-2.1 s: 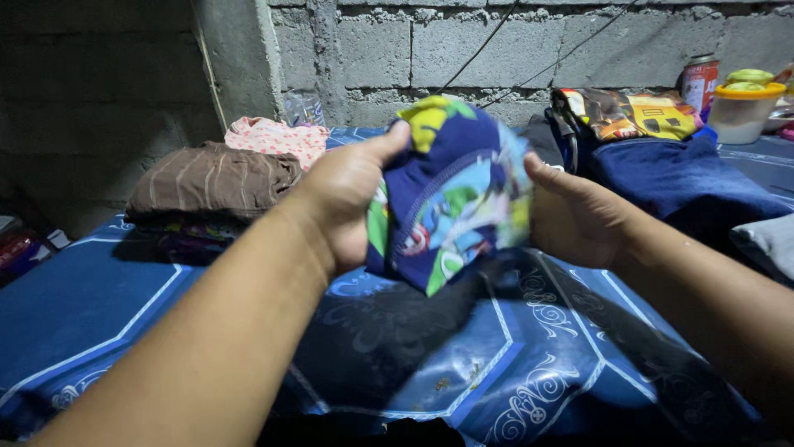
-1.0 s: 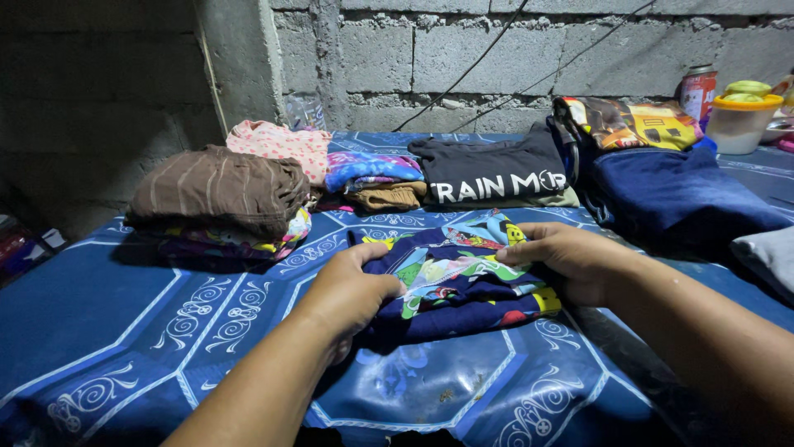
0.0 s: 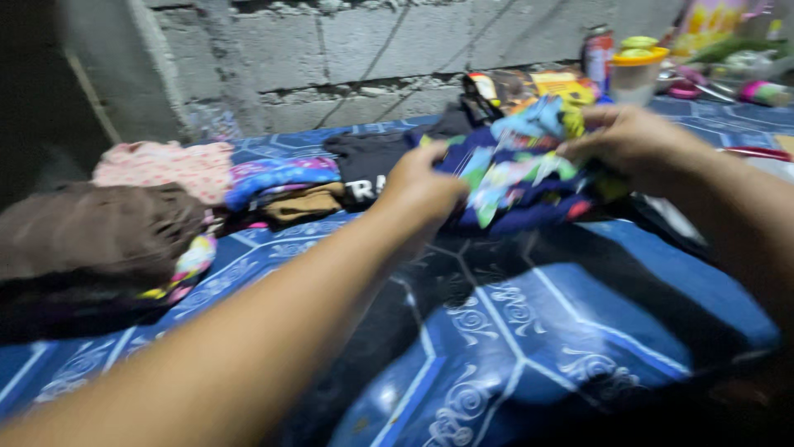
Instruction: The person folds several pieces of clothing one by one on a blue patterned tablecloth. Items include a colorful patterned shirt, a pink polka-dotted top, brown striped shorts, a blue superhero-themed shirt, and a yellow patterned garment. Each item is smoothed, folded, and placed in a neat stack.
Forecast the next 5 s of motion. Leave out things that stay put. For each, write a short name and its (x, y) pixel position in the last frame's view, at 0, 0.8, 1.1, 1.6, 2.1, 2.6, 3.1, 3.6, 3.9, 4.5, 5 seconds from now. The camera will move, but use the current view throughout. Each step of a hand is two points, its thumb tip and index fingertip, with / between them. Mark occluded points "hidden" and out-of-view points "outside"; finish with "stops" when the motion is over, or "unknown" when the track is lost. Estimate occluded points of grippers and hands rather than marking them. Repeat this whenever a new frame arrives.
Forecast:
navy superhero-print shirt: (519, 171) (593, 136) (584, 141) (589, 133) (576, 152) stops
yellow patterned garment: hidden hidden hidden hidden outside outside outside outside hidden (791, 197) (374, 221)
left hand: (467, 189)/(466, 155) (591, 169)/(574, 130) (583, 193)/(567, 151) (604, 196)/(579, 145) outside outside outside outside outside (677, 180)/(697, 197) (325, 141)/(334, 161)
right hand: (560, 155)/(554, 144) (588, 159)/(586, 132) (578, 174)/(580, 142) (603, 168)/(593, 148) outside outside outside outside outside outside (670, 140)/(661, 152)

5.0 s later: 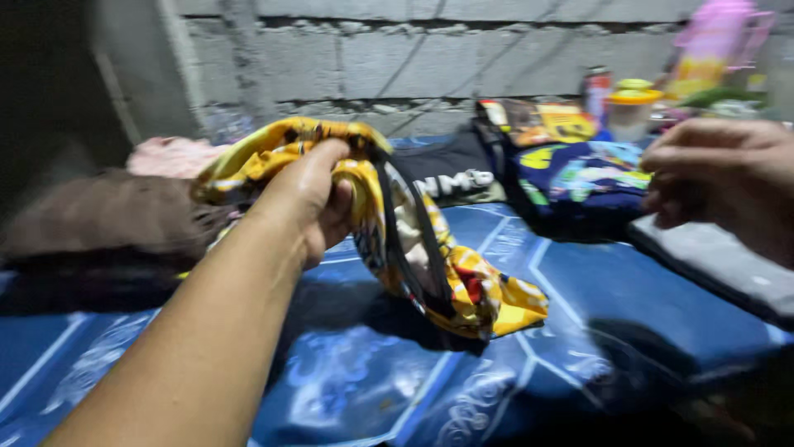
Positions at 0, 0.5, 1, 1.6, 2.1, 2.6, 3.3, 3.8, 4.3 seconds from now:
yellow patterned garment: (385, 223) (386, 263) (386, 247) (380, 253) (393, 253) (377, 249) (415, 248) (404, 276) (406, 262)
left hand: (343, 149)/(351, 167) (393, 200)/(401, 212) (386, 235)/(379, 230) (240, 196)/(226, 188) (399, 253)/(405, 240) (388, 284)/(372, 210) (390, 202)/(376, 201) (416, 253)/(394, 267) (367, 138)/(389, 157)
right hand: (646, 164)/(639, 174) (484, 246)/(490, 256) (507, 253)/(513, 252) (606, 212)/(604, 209) (554, 242)/(547, 229) (452, 270)/(456, 246) (516, 134)/(511, 117) (447, 219)/(453, 230) (480, 224)/(482, 218)

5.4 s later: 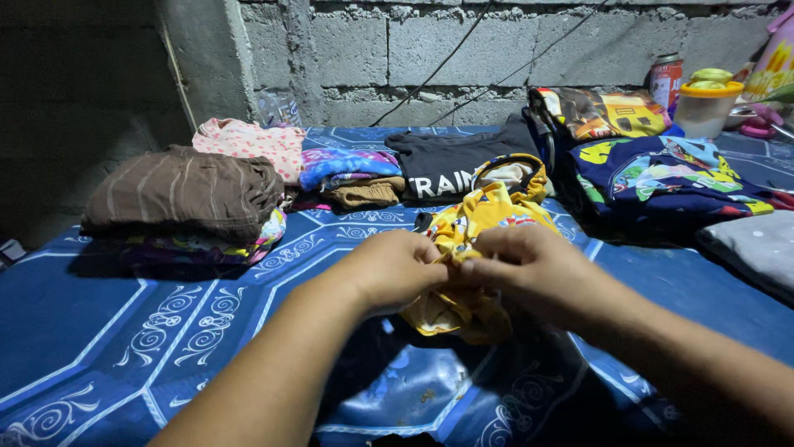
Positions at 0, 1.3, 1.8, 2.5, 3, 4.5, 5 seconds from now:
yellow patterned garment: (478, 242) (488, 279) (494, 254) (485, 259) (506, 245) (464, 275) (477, 270)
left hand: (441, 282)/(434, 282) (434, 247)/(431, 245) (418, 191)/(432, 209) (394, 235)/(398, 234) (428, 230)/(450, 250) (418, 213)/(435, 230) (414, 191)/(446, 207)
right hand: (459, 274)/(479, 287) (609, 208)/(591, 197) (588, 208)/(572, 200) (575, 196)/(544, 187) (604, 163)/(572, 175) (545, 227)/(531, 205) (564, 185)/(550, 180)

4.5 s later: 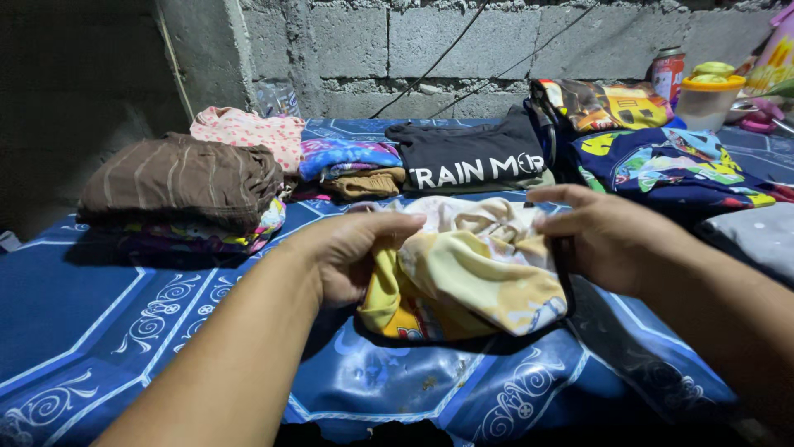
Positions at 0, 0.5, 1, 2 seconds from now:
yellow patterned garment: (462, 269) (474, 264) (473, 254) (491, 265)
left hand: (416, 207)/(433, 224) (412, 185)/(444, 201) (440, 197)/(464, 203) (390, 214)/(418, 231)
right hand: (542, 222)/(528, 200) (561, 178)/(548, 174) (482, 269)/(483, 274) (619, 194)/(591, 167)

